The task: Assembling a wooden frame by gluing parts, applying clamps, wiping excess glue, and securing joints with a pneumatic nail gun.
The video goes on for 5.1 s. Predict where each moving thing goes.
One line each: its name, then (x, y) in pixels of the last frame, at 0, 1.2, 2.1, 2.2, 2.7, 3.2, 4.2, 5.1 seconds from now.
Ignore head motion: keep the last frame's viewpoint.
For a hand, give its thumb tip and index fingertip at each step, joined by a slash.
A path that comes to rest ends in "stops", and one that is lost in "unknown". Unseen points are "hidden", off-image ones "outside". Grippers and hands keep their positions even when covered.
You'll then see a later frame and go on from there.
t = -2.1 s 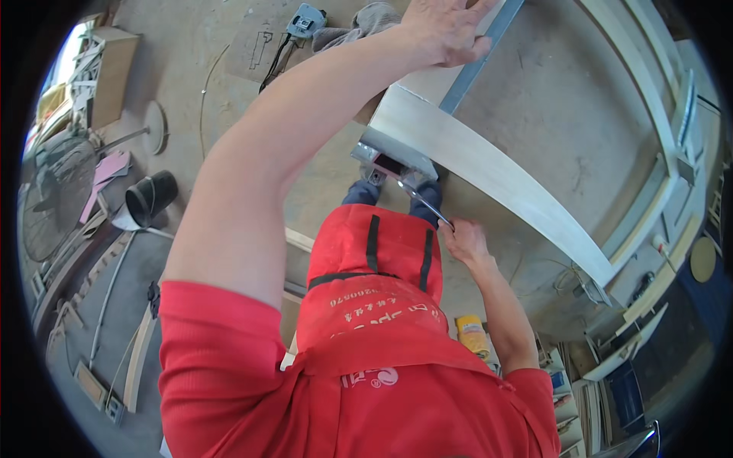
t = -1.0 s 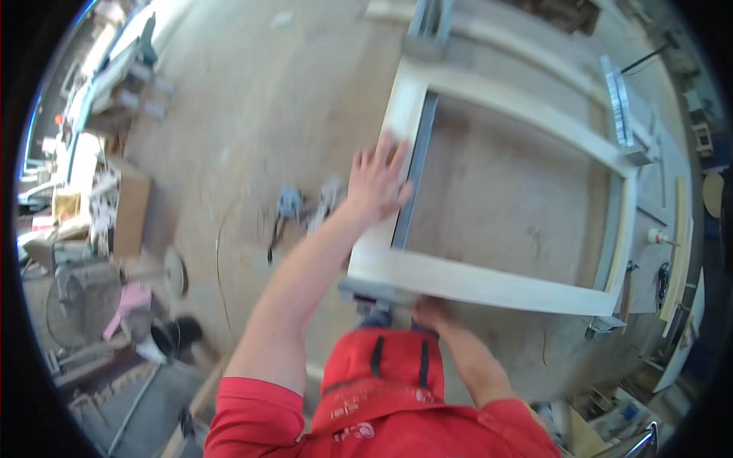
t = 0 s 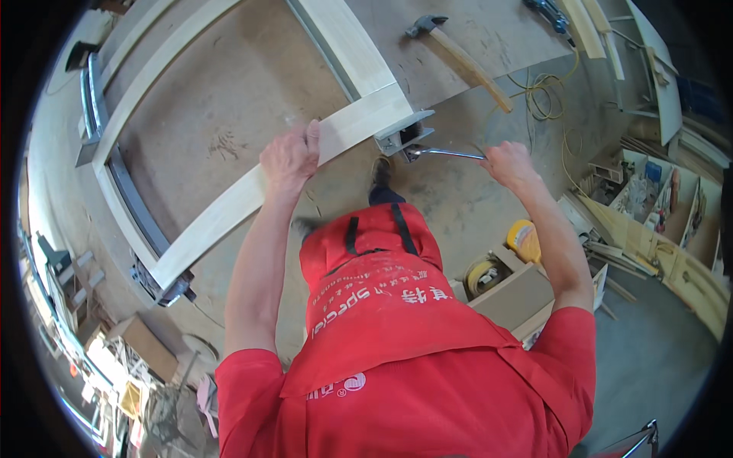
steel open-end wrench: (449, 152) (466, 146) (249, 157) stops
gray cloth rag: (172, 250) (172, 250) (172, 250) (172, 250) (203, 245) (140, 153) (142, 162) (124, 147)
left hand: (317, 126)/(305, 139) (318, 127)/(307, 141) (130, 313)/(120, 309) (134, 299)/(124, 292) (150, 309)/(151, 304) (96, 222)/(99, 217) (92, 213)/(88, 208) (84, 198)/(81, 196)
right hand: (483, 163)/(496, 164) (478, 141)/(484, 144) (210, 242)/(200, 217) (212, 244)/(204, 219) (222, 255)/(219, 231) (209, 260)/(209, 237) (204, 255)/(203, 234) (191, 248)/(194, 228)

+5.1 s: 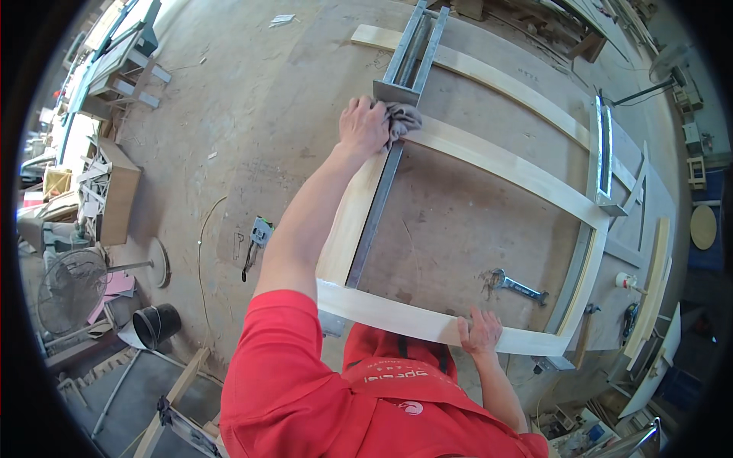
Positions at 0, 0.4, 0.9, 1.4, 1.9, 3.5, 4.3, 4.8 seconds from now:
gray cloth rag: (397, 120) (395, 139) (345, 289) (330, 284) (305, 277) (596, 322) (612, 287) (619, 237)
left hand: (383, 128)/(379, 118) (379, 145)/(377, 134) (338, 299)/(331, 283) (327, 294)/(316, 282) (302, 284)/(295, 272) (595, 325)/(601, 322) (612, 293)/(617, 288) (624, 237)/(629, 232)
right hand: (462, 321)/(473, 310) (461, 331)/(471, 319) (462, 328)/(471, 318) (463, 327)/(469, 319) (464, 325)/(471, 317) (538, 308)/(540, 300) (533, 325)/(538, 315) (540, 320)/(543, 319)

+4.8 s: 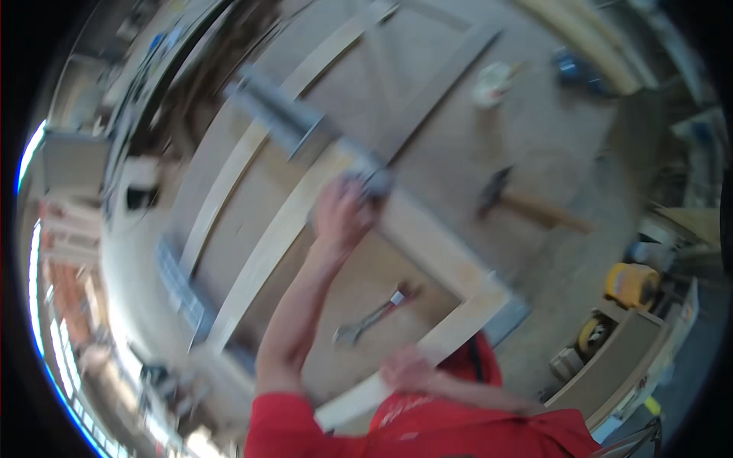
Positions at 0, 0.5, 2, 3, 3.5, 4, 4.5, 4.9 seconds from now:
gray cloth rag: (366, 187) (327, 166) (428, 205) (404, 171) (310, 328) stops
left hand: (354, 196)/(351, 182) (330, 176)/(328, 168) (489, 221)/(485, 219) (469, 172)/(455, 168) (349, 397)/(331, 390) (366, 410)/(359, 411) (374, 423)/(372, 420) (379, 412)/(378, 409)
right hand: (382, 376)/(387, 369) (373, 374)/(380, 367) (430, 353)/(432, 345) (424, 369)/(423, 362) (410, 395)/(412, 387) (389, 394)/(397, 388) (411, 412)/(405, 405) (433, 417)/(422, 408)

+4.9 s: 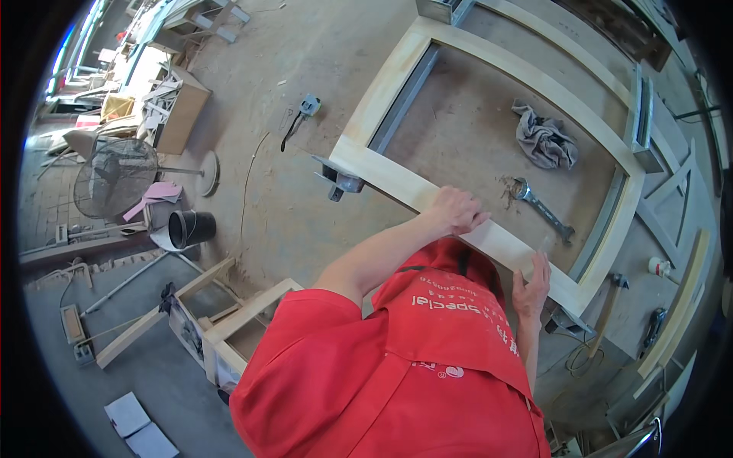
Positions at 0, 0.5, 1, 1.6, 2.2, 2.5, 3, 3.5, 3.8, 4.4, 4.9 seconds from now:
steel open-end wrench: (544, 211) (544, 211) (565, 181) (555, 222) (557, 301) (568, 299) (563, 290) (528, 301) (512, 305) (412, 231) (400, 219)
left hand: (483, 214)/(469, 211) (479, 181)/(464, 182) (491, 195)/(477, 194) (491, 183)/(473, 181) (495, 179)/(477, 175) (496, 179)/(477, 175) (502, 176)/(488, 174) (500, 179)/(490, 176) (473, 178)/(476, 172) (418, 163)/(417, 146) (422, 166)/(422, 150)
right hand: (520, 271)/(535, 254) (617, 255)/(619, 255) (570, 206)/(572, 195) (534, 251)/(535, 260) (536, 309)/(539, 304) (553, 314)/(552, 309) (550, 291)/(545, 296) (547, 305)/(545, 305) (508, 324)/(507, 328) (423, 250)/(428, 255) (404, 230)/(410, 234)

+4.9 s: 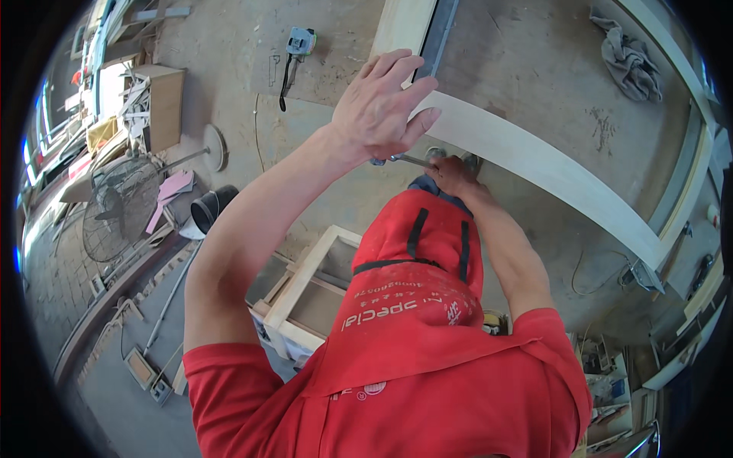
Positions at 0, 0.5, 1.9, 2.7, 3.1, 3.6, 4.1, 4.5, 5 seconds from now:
steel open-end wrench: (417, 161) (409, 181) (604, 162) (614, 187) stops
rectangular wooden frame: (546, 166) (546, 166) (546, 166) (546, 166) (546, 166) (546, 166) (546, 166) (551, 164) (621, 122)
left hand: (431, 111)/(430, 83) (429, 115)/(423, 93) (388, 64)/(392, 41) (332, 114)/(342, 119) (361, 133)/(359, 135) (352, 132)/(370, 143) (348, 135)/(373, 144) (386, 161)/(416, 168) (427, 178)/(438, 190)
right hand: (425, 172)/(435, 173) (436, 216)/(448, 223) (587, 176)/(600, 176) (610, 230)/(606, 229) (611, 253)/(603, 247) (614, 243)/(615, 245) (615, 240)/(616, 244) (581, 213)/(600, 201) (695, 255)/(703, 244)

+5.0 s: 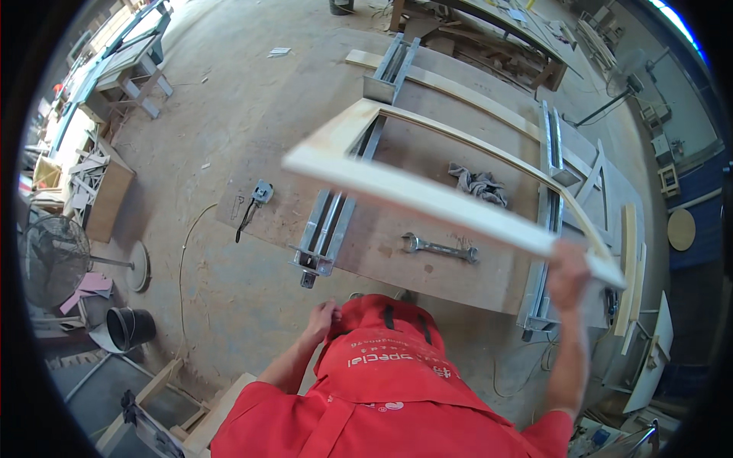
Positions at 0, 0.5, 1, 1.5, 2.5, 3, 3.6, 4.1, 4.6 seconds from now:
gray cloth rag: (480, 185) (480, 185) (492, 205) (347, 146) (341, 190) (322, 232) (313, 234) (309, 140) (533, 159)
rectangular wooden frame: (458, 211) (562, 71) (545, 39) (534, 25) hidden hidden (526, 25) (522, 22) (515, 21)
left hand: (329, 296)/(339, 308) (452, 253)/(447, 239) (494, 215)/(491, 201) (350, 141)/(337, 141) (346, 191)/(335, 193) (325, 250)/(313, 240) (319, 247)/(307, 242) (305, 147)/(303, 146) (507, 130)/(511, 92)
right hand: (553, 255)/(555, 242) (570, 74)/(591, 64) (584, 76)/(597, 66) (597, 83)/(607, 67) unknown

